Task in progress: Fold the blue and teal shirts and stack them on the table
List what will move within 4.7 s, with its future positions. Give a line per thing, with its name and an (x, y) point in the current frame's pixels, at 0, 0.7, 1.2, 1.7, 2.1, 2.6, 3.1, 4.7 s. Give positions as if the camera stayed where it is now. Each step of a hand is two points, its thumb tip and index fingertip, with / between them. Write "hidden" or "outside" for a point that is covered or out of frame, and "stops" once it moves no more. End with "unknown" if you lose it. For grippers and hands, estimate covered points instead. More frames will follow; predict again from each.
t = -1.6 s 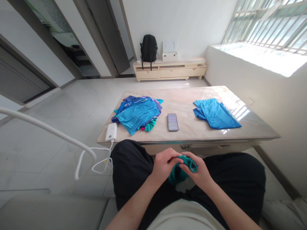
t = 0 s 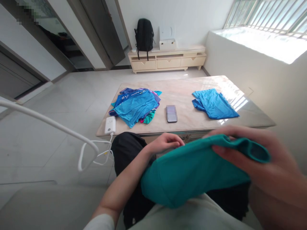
teal shirt: (197, 169) (180, 158) (181, 156) (189, 147) (184, 140) (180, 138) (183, 143) (219, 102)
left hand: (177, 141)/(179, 143) (173, 153)/(173, 147) (171, 150)/(171, 148) (173, 141)/(172, 135) (175, 137)/(171, 125) (169, 132)/(169, 122) (171, 138)/(175, 138) (198, 125)/(197, 125)
right hand: (213, 148)/(209, 143) (196, 153)/(191, 155) unknown

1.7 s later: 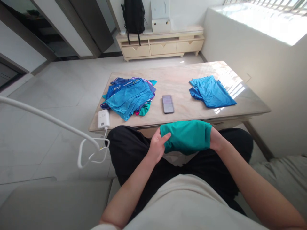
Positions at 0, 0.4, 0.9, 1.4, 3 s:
teal shirt: (186, 137) (181, 130) (177, 128) (180, 132) (217, 89)
left hand: (169, 131)/(169, 125) (172, 127)/(167, 115) (165, 122)/(165, 112) (168, 128)/(171, 129) (195, 113)/(194, 114)
right hand: (193, 124)/(187, 125) (196, 126)/(195, 116) (193, 118)/(195, 110) (199, 130)/(191, 123) (248, 128)/(240, 127)

